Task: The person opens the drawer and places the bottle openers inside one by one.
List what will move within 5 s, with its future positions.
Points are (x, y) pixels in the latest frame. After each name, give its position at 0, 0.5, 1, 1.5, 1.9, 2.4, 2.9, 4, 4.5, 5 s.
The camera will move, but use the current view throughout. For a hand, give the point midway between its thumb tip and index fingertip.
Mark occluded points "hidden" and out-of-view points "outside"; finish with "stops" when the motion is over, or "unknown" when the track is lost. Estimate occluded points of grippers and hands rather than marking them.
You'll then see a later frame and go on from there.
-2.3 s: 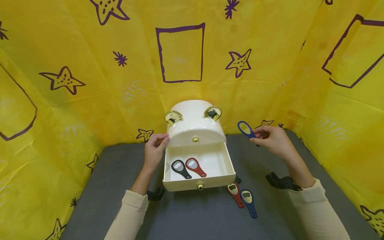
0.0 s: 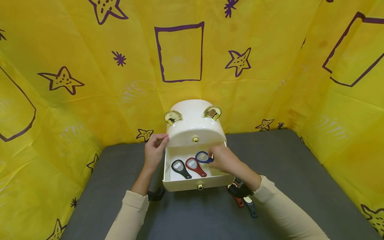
white rectangular drawer with gold knob: (199, 169) (199, 169) (199, 169) (199, 169) (199, 169) (199, 169) (200, 169) (196, 160) (196, 151) (196, 150)
right hand: (208, 164) (210, 166) (209, 164) (221, 172) (221, 188) (205, 200) (197, 197) (193, 175) (193, 158) (194, 158)

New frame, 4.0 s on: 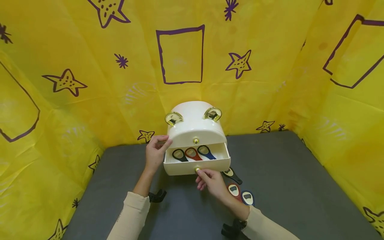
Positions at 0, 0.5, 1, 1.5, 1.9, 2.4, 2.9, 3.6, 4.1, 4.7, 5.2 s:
white rectangular drawer with gold knob: (197, 161) (197, 152) stops
white curved drawer with gold knob: hidden (195, 162) (195, 162) (195, 162) (196, 162) (198, 164) (199, 171) (199, 175) stops
right hand: (194, 176) (193, 159) (195, 159) (196, 167) (194, 167) (195, 173) (196, 186) (196, 196) (196, 202) (197, 200) (203, 207)

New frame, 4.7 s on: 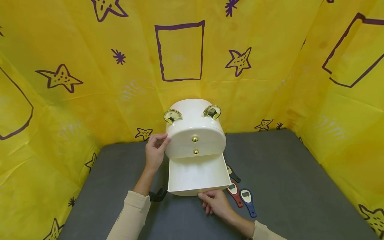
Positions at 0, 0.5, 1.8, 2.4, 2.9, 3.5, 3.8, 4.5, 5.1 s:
blue bottle opener: (248, 201) (248, 201) (248, 199) (250, 192) (251, 191) (252, 190) (253, 188) (248, 175) (233, 164)
right hand: (196, 199) (202, 206) (245, 204) (252, 197) (254, 200) (254, 196) (254, 193) (249, 180) (234, 169)

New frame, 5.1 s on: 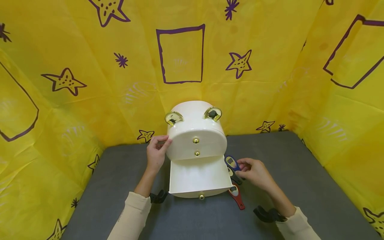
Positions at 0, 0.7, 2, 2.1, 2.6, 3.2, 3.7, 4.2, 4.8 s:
blue bottle opener: (233, 165) (210, 163) (181, 178) (181, 177) (201, 179) stops
right hand: (235, 170) (210, 167) (182, 182) (181, 183) (185, 176) (216, 159) (230, 165) (234, 178) (235, 179)

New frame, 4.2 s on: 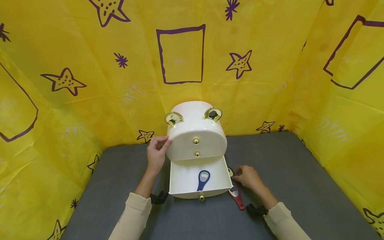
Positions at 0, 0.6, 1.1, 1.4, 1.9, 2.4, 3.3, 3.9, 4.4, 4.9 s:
black bottle opener: (232, 173) (232, 172) (233, 173) (235, 172) (238, 164) (230, 163) (220, 169) (205, 181) stops
right hand: (234, 178) (235, 179) (236, 179) (240, 178) (242, 171) (234, 169) (224, 173) (227, 172) (235, 178) (237, 196)

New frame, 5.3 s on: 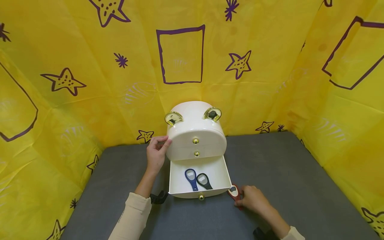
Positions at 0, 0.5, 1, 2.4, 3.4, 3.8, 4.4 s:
red bottle opener: (235, 195) (237, 191) (236, 190) (241, 181) (234, 169) (225, 164) (221, 163)
right hand: (237, 205) (242, 201) (238, 198) (245, 188) (238, 174) (229, 171) (225, 170)

